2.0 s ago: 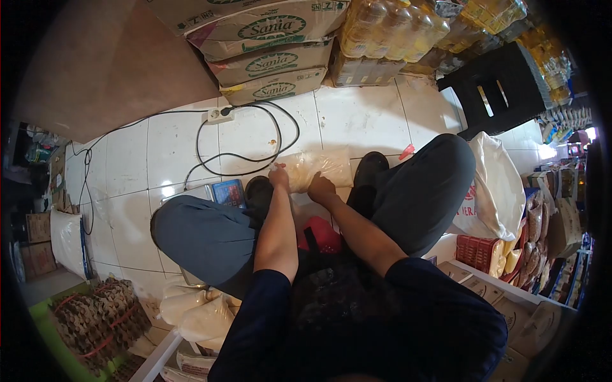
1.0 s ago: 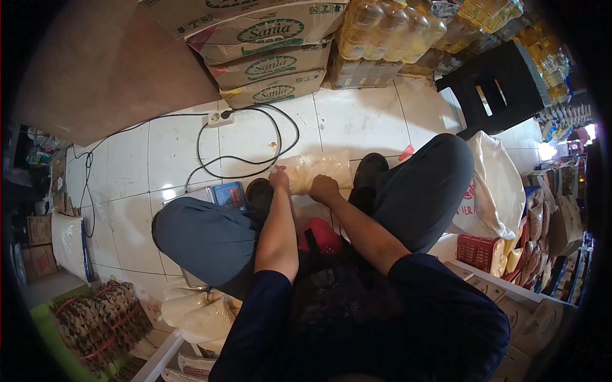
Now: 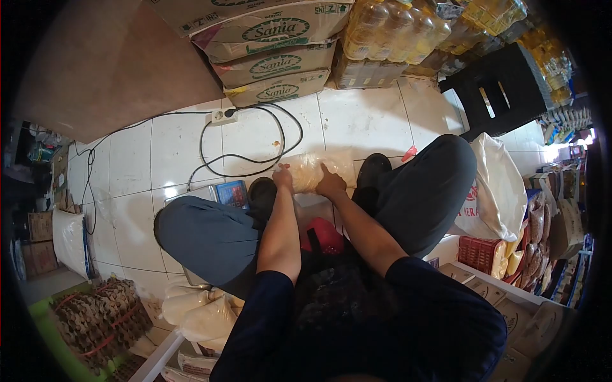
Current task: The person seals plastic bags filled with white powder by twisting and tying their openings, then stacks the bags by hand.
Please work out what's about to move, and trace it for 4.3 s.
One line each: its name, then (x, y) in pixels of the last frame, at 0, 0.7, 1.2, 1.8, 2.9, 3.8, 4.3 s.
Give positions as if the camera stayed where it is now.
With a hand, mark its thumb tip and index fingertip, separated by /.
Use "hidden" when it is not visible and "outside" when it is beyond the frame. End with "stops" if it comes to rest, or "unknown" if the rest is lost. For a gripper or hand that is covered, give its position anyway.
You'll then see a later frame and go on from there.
clear plastic bag of white powder: (310, 172) (313, 172) (311, 170) (312, 172) (312, 170) (324, 147) (318, 156)
left hand: (279, 162)/(289, 165) (279, 162)/(290, 165) (280, 162)/(290, 165) (280, 161)/(290, 165) (280, 163)/(291, 166) (313, 117)/(314, 121) (306, 121)/(310, 125)
right hand: (322, 183)/(323, 164) (328, 182)/(337, 173) (320, 181)/(324, 171) (327, 186)/(331, 166) (316, 193)/(328, 175) (354, 121)/(358, 113) (342, 133)/(340, 116)

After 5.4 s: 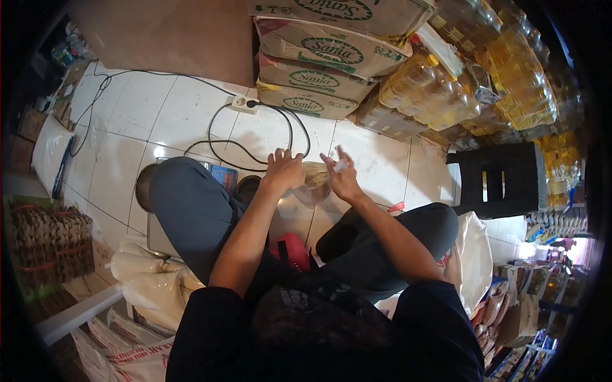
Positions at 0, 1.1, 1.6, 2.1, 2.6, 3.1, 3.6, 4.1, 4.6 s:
clear plastic bag of white powder: (314, 181) (317, 185) (316, 181) (319, 176) (322, 181) (326, 181) (327, 179) (331, 174) (329, 173)
left hand: (298, 172)/(299, 153) (321, 169)/(318, 168) (306, 178)/(304, 157) (308, 180)/(302, 159) (320, 172)/(320, 167) (327, 171)/(328, 168) (324, 175)/(325, 162) (325, 182)/(329, 170) (331, 181)/(332, 169)
right hand: (325, 161)/(323, 154) (333, 157)/(329, 154) (336, 154)/(336, 154) (333, 155)/(333, 151) (329, 159)/(329, 155) (332, 156)/(331, 154) (331, 159)/(322, 155) (333, 152)/(334, 138) (342, 174)/(341, 170)

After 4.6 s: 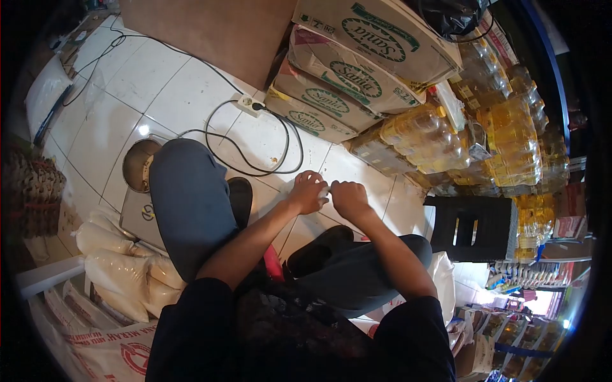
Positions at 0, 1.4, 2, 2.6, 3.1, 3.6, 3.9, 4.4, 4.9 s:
clear plastic bag of white powder: (323, 193) (327, 194) (322, 200) (314, 202) (313, 201) (327, 198) stops
left hand: (323, 201)/(326, 189) (323, 199)/(319, 194) (321, 201)/(323, 193) (308, 217)/(317, 180) (303, 209)/(307, 181) (325, 200)/(324, 196) (326, 198)/(324, 195) stops
right hand: (336, 196)/(336, 192) (337, 192)/(340, 189) (332, 200)/(334, 200) (328, 211)/(328, 210) (332, 194)/(335, 199) (335, 185)/(336, 195) (338, 191)/(340, 178) (334, 197)/(336, 200) (334, 189)/(336, 196)

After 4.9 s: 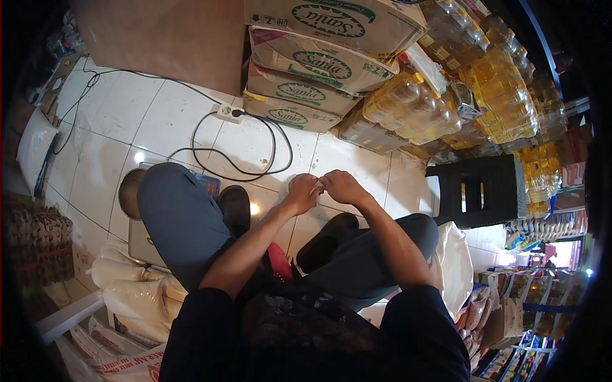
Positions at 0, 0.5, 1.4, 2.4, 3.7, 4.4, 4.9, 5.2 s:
clear plastic bag of white powder: (319, 190) (326, 186) (543, 163) (545, 170) (332, 175) (296, 198) (307, 202) (307, 205)
left hand: (319, 192)/(319, 185) (326, 175)/(331, 169) (560, 117)/(564, 125) (528, 277)/(564, 276) (326, 146)/(332, 145) (298, 185)/(295, 182) (310, 185)/(312, 184) (304, 189)/(305, 190)
right hand: (322, 179)/(326, 186) (335, 166)/(334, 178) (558, 150)/(520, 163) (506, 154)/(498, 85) (329, 150)/(332, 147) (309, 189)/(308, 187) (316, 189)/(314, 191) (311, 195)/(309, 199)

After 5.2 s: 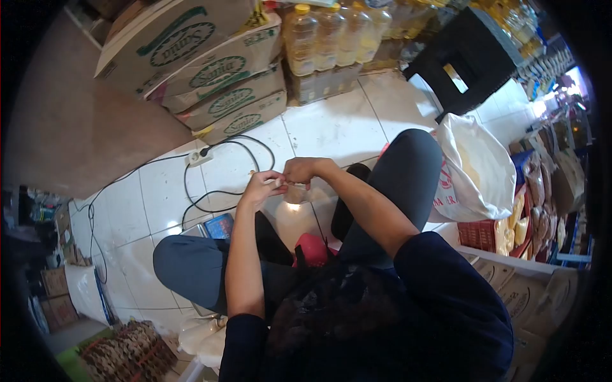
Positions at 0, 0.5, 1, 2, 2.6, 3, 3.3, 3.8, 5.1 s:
clear plastic bag of white powder: (295, 192) (298, 193) (288, 186) (277, 186) stops
left hand: (282, 181)/(284, 180) (283, 180)/(287, 181) (280, 171)/(282, 169) (272, 171)/(274, 166) (275, 169)/(274, 167) (270, 169)/(272, 163) (269, 168)/(271, 165) (272, 169)/(275, 167) (274, 171)/(277, 169)
right hand: (291, 182)/(293, 185) (293, 183)/(295, 187) (285, 170)/(295, 173) (278, 169)/(280, 166) (279, 163)/(279, 167) (278, 171)/(281, 162) (271, 170)/(274, 165) (276, 168)/(277, 164) (280, 167)/(281, 167)

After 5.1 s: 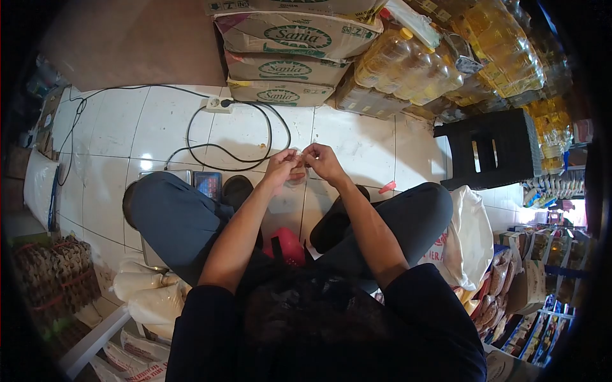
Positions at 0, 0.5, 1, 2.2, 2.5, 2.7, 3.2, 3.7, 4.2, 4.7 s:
clear plastic bag of white powder: (296, 174) (297, 172) (300, 171) (324, 163) (338, 166) (333, 166) (337, 178) (304, 162) (270, 147) hidden
left hand: (298, 157)/(301, 156) (296, 153)/(297, 151) (304, 155)/(306, 155) (326, 145)/(326, 139) (337, 153)/(338, 144) (326, 152)/(323, 146) (332, 156)/(336, 151) (321, 154)/(322, 148) (461, 178)/(457, 134) (492, 187)/(479, 185)
right hand: (304, 156)/(305, 157) (303, 153)/(307, 151) (308, 148)/(311, 151) (361, 125)/(364, 144) (367, 131)/(365, 154) (356, 136)/(347, 156) (345, 141)/(338, 161) (330, 146)/(323, 155) (280, 143)/(276, 144) (265, 156)/(262, 155)

